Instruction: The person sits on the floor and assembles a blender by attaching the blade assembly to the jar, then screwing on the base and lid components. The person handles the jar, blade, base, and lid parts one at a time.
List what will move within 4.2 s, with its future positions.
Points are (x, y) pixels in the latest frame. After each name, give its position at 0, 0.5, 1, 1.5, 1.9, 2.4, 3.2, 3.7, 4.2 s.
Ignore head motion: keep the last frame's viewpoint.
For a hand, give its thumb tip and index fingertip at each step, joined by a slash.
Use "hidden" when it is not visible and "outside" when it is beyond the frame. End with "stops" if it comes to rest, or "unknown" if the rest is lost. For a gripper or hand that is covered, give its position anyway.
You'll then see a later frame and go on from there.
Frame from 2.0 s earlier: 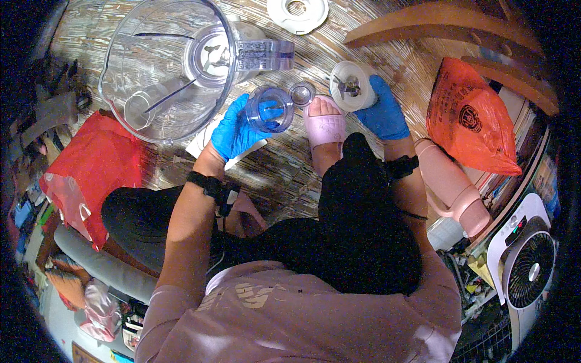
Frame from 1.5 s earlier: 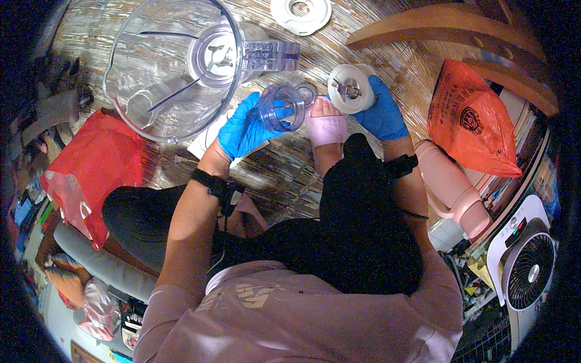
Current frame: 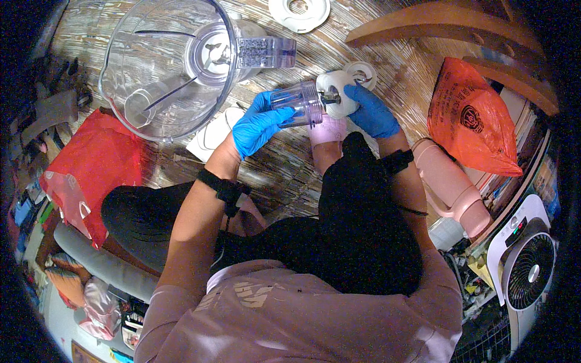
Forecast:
small clear plastic blender cup: (297, 104) (301, 103) (298, 103) (295, 105) (293, 96) (280, 102) (290, 98) (313, 102) (314, 102)
white round blade base: (337, 94) (335, 95) (329, 97) (325, 98) (334, 88) (345, 88) (336, 92) (338, 100) (329, 104)
left hand: (288, 111)/(290, 91) (292, 111)/(292, 89) (289, 103)/(301, 89) (279, 98)/(295, 91) (269, 92)/(289, 84) (246, 92)/(287, 89) (283, 100)/(279, 77) (330, 133)/(300, 70) (324, 139)/(296, 61)
right hand: (344, 88)/(332, 78) (336, 97)/(325, 75) (329, 114)/(325, 69) (325, 120)/(324, 67) (332, 109)/(337, 57) (349, 94)/(339, 66) (348, 86)/(336, 77) (346, 89)/(329, 88) (319, 131)/(308, 89)

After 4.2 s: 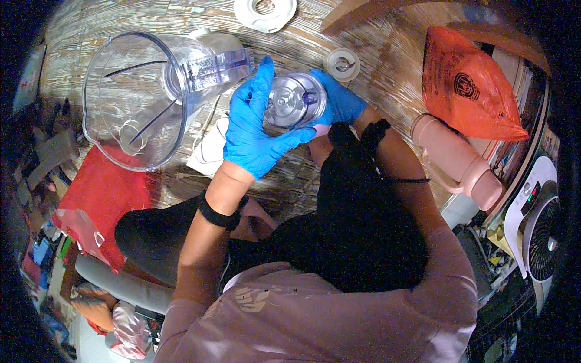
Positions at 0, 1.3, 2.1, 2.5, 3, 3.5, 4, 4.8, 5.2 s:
small clear plastic blender cup: (292, 101) (263, 103) (271, 107) (270, 112) (267, 105) (264, 107) (274, 106) (284, 124) (290, 122)
white round blade base: (313, 98) (290, 92) (307, 94) (306, 95) (305, 92) (300, 94) (320, 94) (317, 102) (317, 103)
left hand: (311, 135)/(266, 64) (268, 107)/(244, 84) (292, 118)/(269, 83) (291, 122)/(273, 87) (280, 118)/(267, 84) (262, 112)/(266, 84) (269, 113)/(247, 77) (301, 150)/(276, 89) (300, 154)/(297, 95)
right hand: (307, 127)/(290, 87) (295, 107)/(285, 75) (310, 122)/(304, 62) (310, 120)/(301, 64) (306, 114)/(300, 62) (304, 123)/(295, 61) (318, 84)/(302, 85) (316, 87)/(300, 93) (305, 87)/(289, 90)

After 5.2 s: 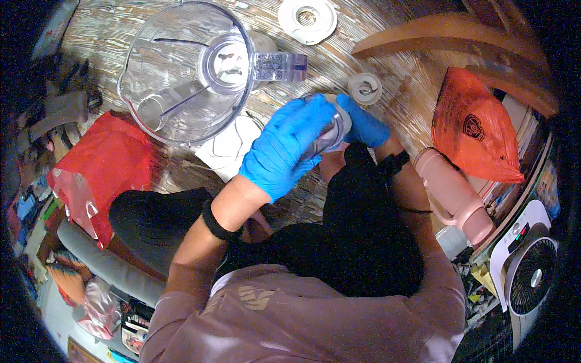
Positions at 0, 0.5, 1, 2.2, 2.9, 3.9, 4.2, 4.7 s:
small clear plastic blender cup: (320, 132) (321, 130) (308, 131) (293, 119) (257, 128) (250, 124) stops
white round blade base: (339, 120) (337, 117) (331, 121) (323, 121) (268, 121) hidden hidden hidden
large clear blender jar with handle: (194, 72) (194, 72) (194, 72) (194, 72) (194, 72) (199, 72) (188, 82) (186, 76)
left hand: (317, 164)/(329, 109) (313, 161)/(318, 104) (316, 161)/(300, 103) (313, 143)/(276, 88) (277, 145)/(248, 107) (256, 87)/(203, 56) (258, 95)/(214, 54) (243, 86)/(234, 60)
right hand: (332, 103)/(314, 102) (328, 101)/(310, 99) (319, 114)/(307, 109) (320, 97)/(300, 127) (336, 96)/(320, 91) (283, 82)/(281, 65) (281, 90)/(290, 76) (299, 91)/(295, 77)

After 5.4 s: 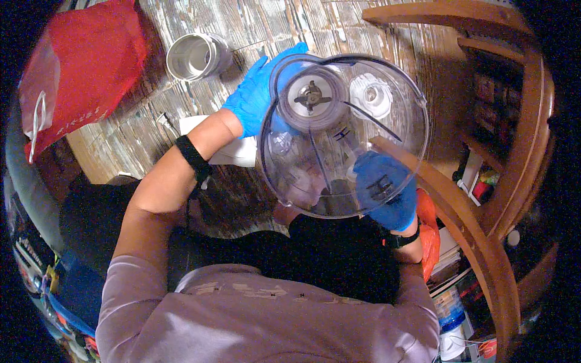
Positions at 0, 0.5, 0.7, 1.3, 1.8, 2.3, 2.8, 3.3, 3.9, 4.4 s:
large clear blender jar with handle: (338, 129) (332, 134) (327, 138) (334, 133) (330, 140) (340, 141) (330, 145) (326, 144) (338, 144) (339, 147)
left hand: (302, 116)/(303, 66) (295, 139)/(281, 72) (307, 132)/(289, 77) (294, 88)/(307, 79) (307, 108)/(307, 84) (293, 141)/(297, 70) (296, 141)/(300, 73) (295, 141)/(301, 72) (294, 132)/(304, 70) (293, 126)/(304, 69)
right hand: (350, 201)/(355, 181) (333, 225)/(326, 185) (329, 230)/(321, 206) (329, 212)/(339, 180) (336, 211)/(356, 160) (339, 231)/(347, 182) (328, 227)/(327, 194) (327, 227)/(325, 199) (337, 209)/(382, 136) (349, 219)/(383, 139)

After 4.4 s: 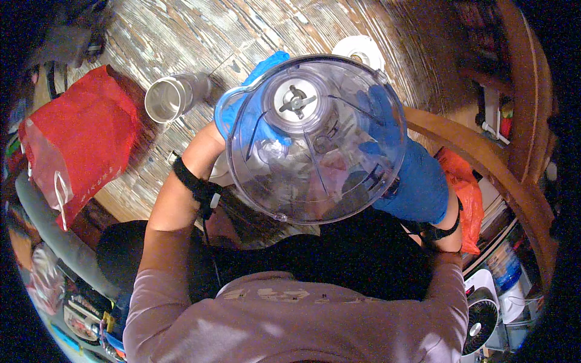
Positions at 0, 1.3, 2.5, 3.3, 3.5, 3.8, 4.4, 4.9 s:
large clear blender jar with handle: (311, 132) (297, 85) (344, 90) (290, 115) (248, 126) (256, 108) (253, 64) (264, 71)
white blender motor base: hidden hidden (293, 78) (302, 71) (287, 78) (285, 77) (269, 62) hidden
left hand: (288, 122)/(278, 65) (282, 114)/(252, 49) (342, 126)/(340, 117) (308, 135)/(301, 119) (279, 161)/(271, 143) (259, 163)/(246, 140) (280, 106)/(249, 73) (284, 80)/(242, 49)
right hand: (362, 199)/(371, 105) (306, 81)/(322, 54) (347, 197)/(342, 163) (325, 219)/(314, 192) (300, 230)/(298, 201) (294, 228)/(291, 205) (239, 192)/(246, 162) (252, 184)/(250, 156)

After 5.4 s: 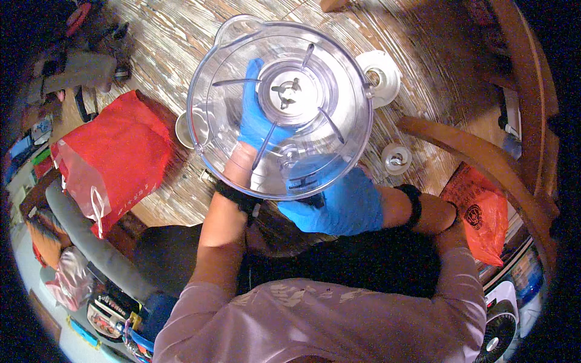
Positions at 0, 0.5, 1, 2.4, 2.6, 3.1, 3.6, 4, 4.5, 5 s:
large clear blender jar with handle: (281, 106) (284, 108) (275, 107) (274, 112) (283, 103) (292, 117) (332, 105) (358, 91) (392, 104) (396, 108)
white blender motor base: hidden hidden hidden (313, 91) (313, 91) (309, 92) (305, 92) (301, 93) (303, 100) (291, 99)
left hand: (292, 96)/(267, 62) (300, 119)/(262, 63) (300, 121)/(264, 61) (298, 131)/(253, 78) (293, 128)/(253, 71) (310, 135)/(277, 66) (316, 121)/(284, 63) (322, 115)/(290, 61) (336, 139)/(297, 64) (342, 137)/(313, 63)
right hand: (286, 207)/(286, 193) (298, 223)/(302, 218) (285, 211)/(291, 211) (310, 196)/(325, 182) (318, 189)/(337, 151) (341, 196)/(350, 121) (359, 167)/(379, 95) (377, 140)/(395, 90) (428, 141)/(421, 63) (427, 136)/(429, 75)

